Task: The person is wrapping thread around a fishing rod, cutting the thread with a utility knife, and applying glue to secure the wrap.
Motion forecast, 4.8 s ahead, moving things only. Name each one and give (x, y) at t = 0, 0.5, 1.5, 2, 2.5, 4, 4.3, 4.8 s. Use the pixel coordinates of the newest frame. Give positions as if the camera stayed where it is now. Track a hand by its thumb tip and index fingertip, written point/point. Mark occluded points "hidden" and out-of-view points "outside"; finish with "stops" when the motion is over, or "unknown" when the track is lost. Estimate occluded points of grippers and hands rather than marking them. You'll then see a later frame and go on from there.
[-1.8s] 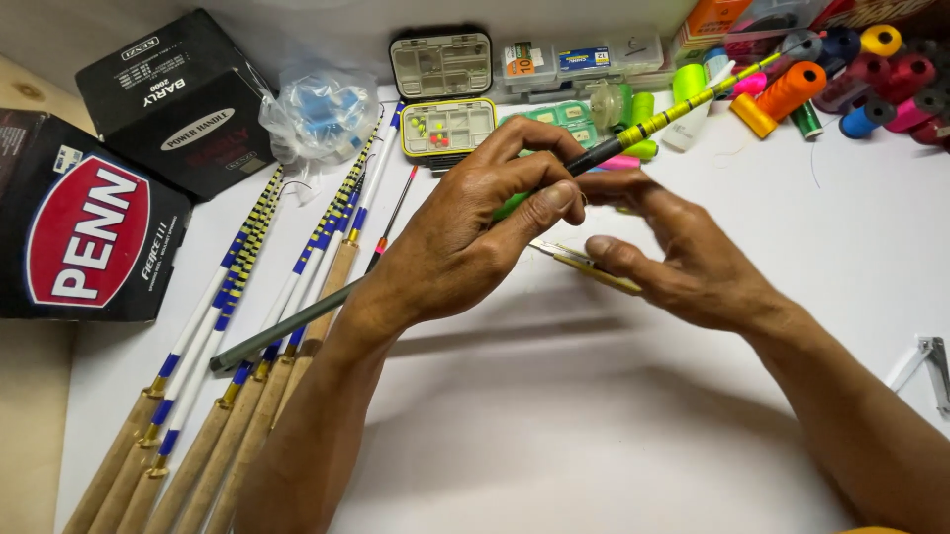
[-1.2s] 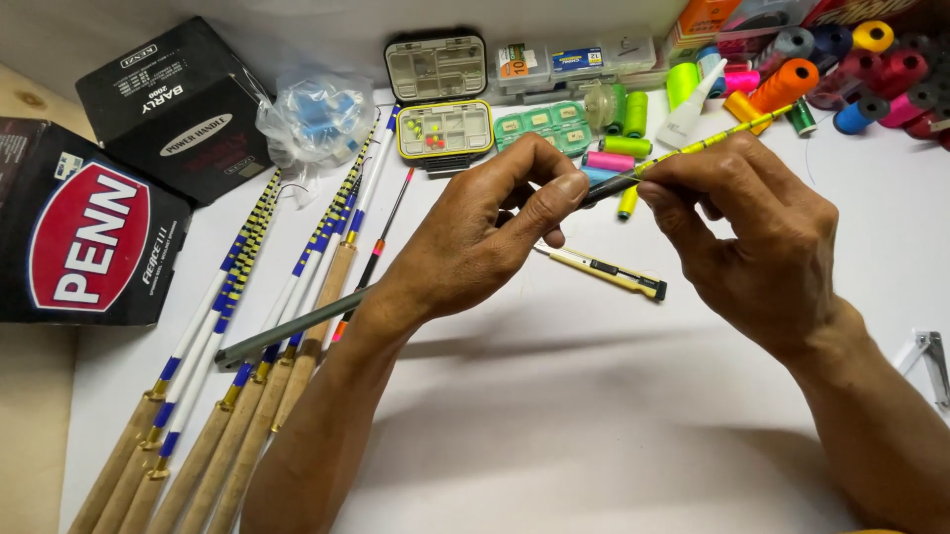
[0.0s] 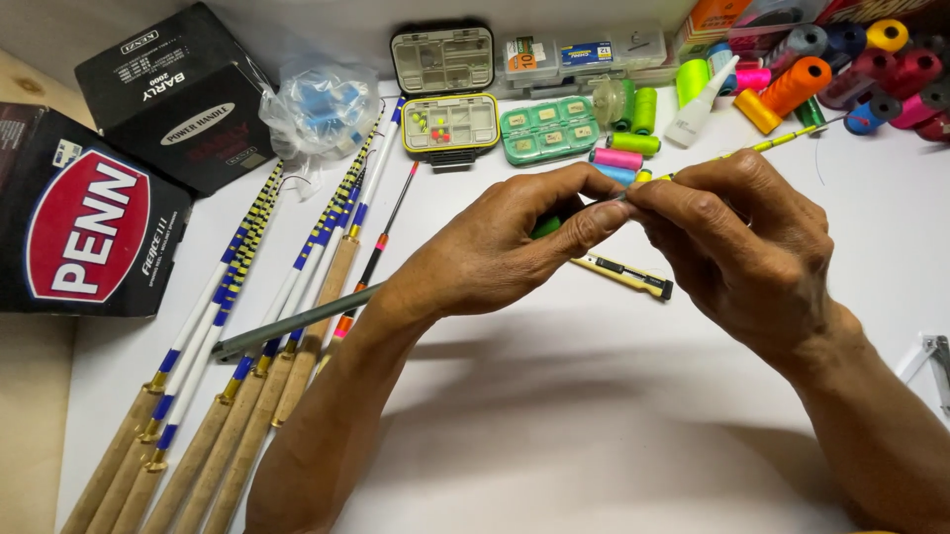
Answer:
dark telescopic fishing rod with yellow-striped tip: (623, 196) (625, 193) (627, 193) (629, 191) (645, 186) (636, 196) (638, 208) (647, 238)
left hand: (624, 209)/(638, 221) (609, 210)/(625, 218) (618, 197)/(625, 241) (610, 194)/(621, 245) (634, 192)/(620, 244) (624, 185)/(587, 245) (625, 197)/(620, 258) (631, 230)/(637, 254)
right hand: (640, 198)/(639, 189) (661, 193)/(654, 180) (676, 181)/(681, 176) (676, 176)/(685, 175) (680, 177)/(688, 174) (649, 237)/(646, 227) (644, 233)/(642, 209) (649, 191)/(640, 183)

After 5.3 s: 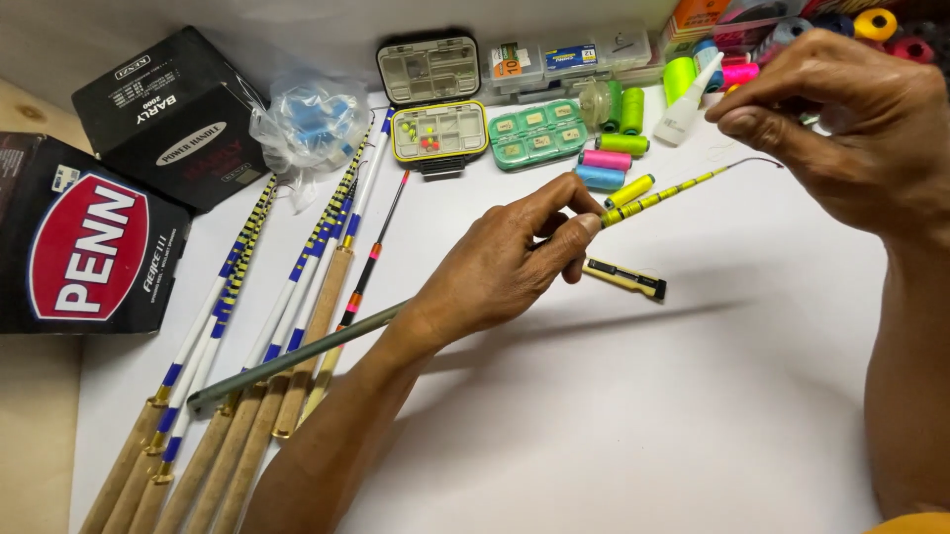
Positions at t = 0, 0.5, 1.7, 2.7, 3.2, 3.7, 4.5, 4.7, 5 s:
dark telescopic fishing rod with yellow-striped tip: (606, 220) (575, 171) (579, 181) (582, 211) (613, 253) (609, 247) (552, 168) (549, 168) (552, 177)
left hand: (593, 218)/(588, 237) (567, 175)/(559, 187) (567, 186)/(561, 193) (570, 207)/(560, 217) (598, 251)/(614, 255) (600, 254)/(590, 257) (542, 178)/(538, 183) (535, 173)/(532, 190) (538, 172)/(540, 204)
right hand: (714, 114)/(721, 99) (647, 264)/(643, 259) (606, 243)/(597, 224) (592, 234)/(579, 216) (612, 217)/(599, 210) (669, 160)/(659, 142) (633, 249)/(622, 239) (624, 251)/(611, 241) (615, 247)/(606, 236)

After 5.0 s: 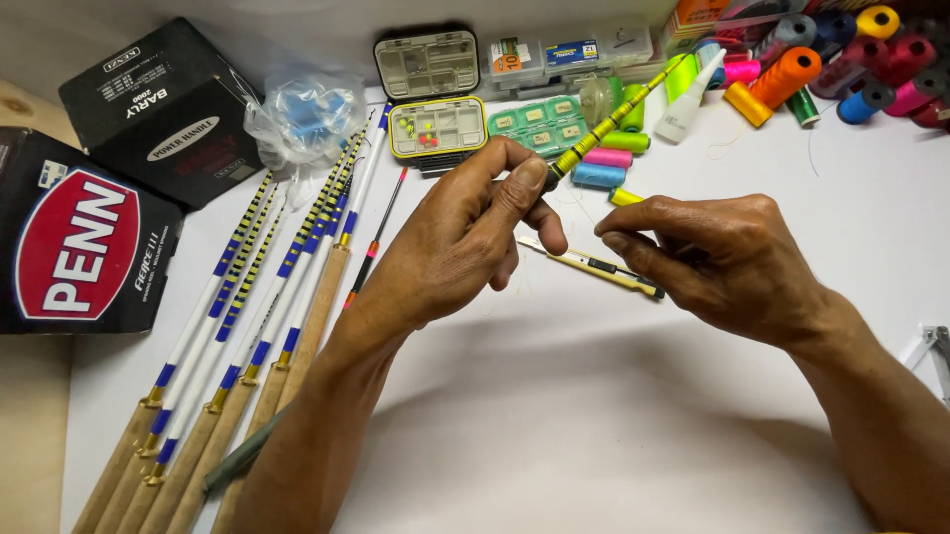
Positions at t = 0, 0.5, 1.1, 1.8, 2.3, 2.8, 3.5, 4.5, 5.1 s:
dark telescopic fishing rod with yellow-striped tip: (554, 174) (564, 169) (567, 162) (560, 171) (574, 169) (569, 170) (572, 169) (586, 169) (588, 177)
left hand: (540, 168)/(542, 201) (554, 187)/(555, 198) (547, 165)/(559, 205) (557, 188)/(544, 203) (557, 175)/(575, 211) (560, 177)/(545, 205) (566, 183)/(552, 205) (568, 176)/(562, 210) (587, 200)/(563, 206)
right hand: (616, 245)/(607, 233) (614, 237)/(611, 228) (617, 235)/(611, 220) (637, 228)/(630, 215) (622, 225)/(619, 216) (617, 240)/(612, 227) (628, 235)/(622, 221) stops

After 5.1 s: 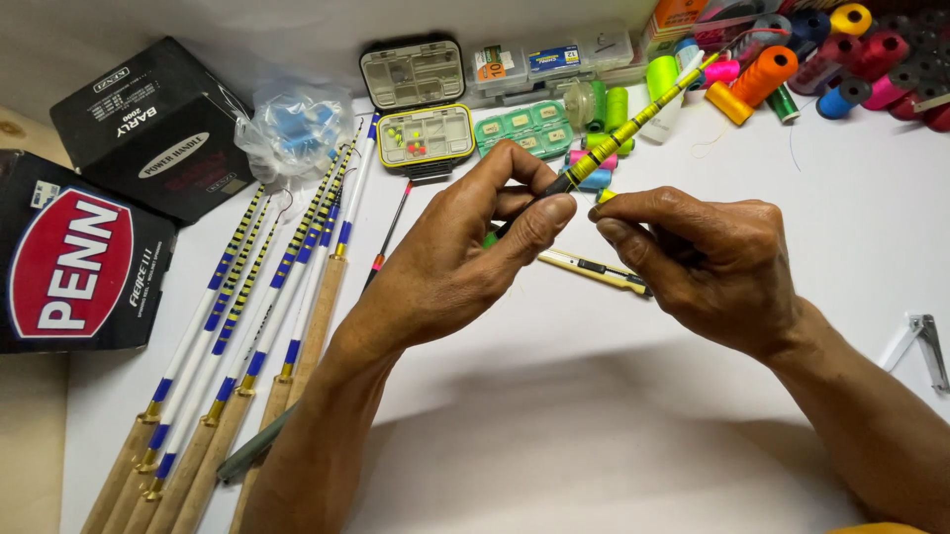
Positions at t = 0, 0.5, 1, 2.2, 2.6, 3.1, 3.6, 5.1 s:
dark telescopic fishing rod with yellow-striped tip: (566, 181) (573, 181) stops
left hand: (565, 203)/(544, 210) (567, 198)/(552, 219) (563, 182)/(558, 224) (566, 189)/(547, 219) (553, 179)/(572, 227) (571, 202)/(556, 222) (576, 190)/(552, 231) (566, 195)/(557, 233)

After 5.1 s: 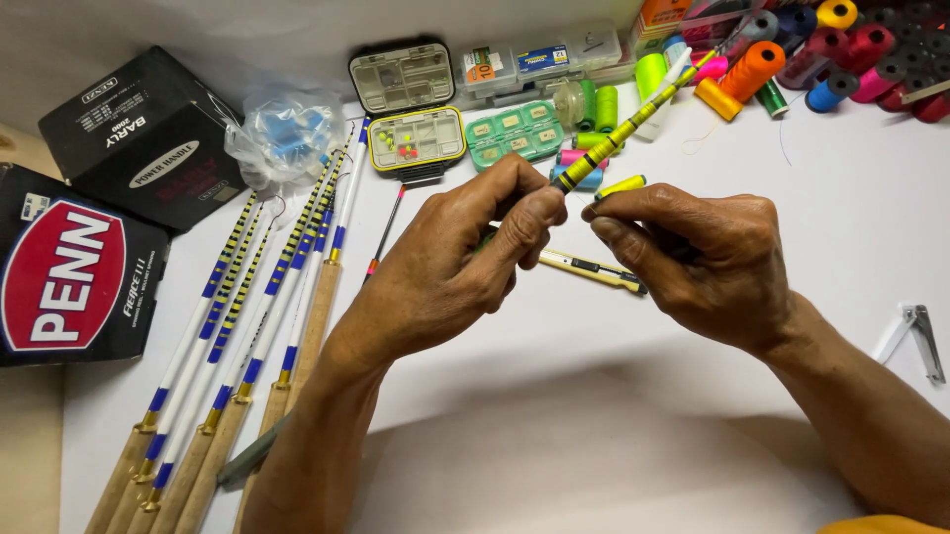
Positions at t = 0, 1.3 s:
left hand: (551, 196)/(545, 234) (565, 212)/(540, 227)

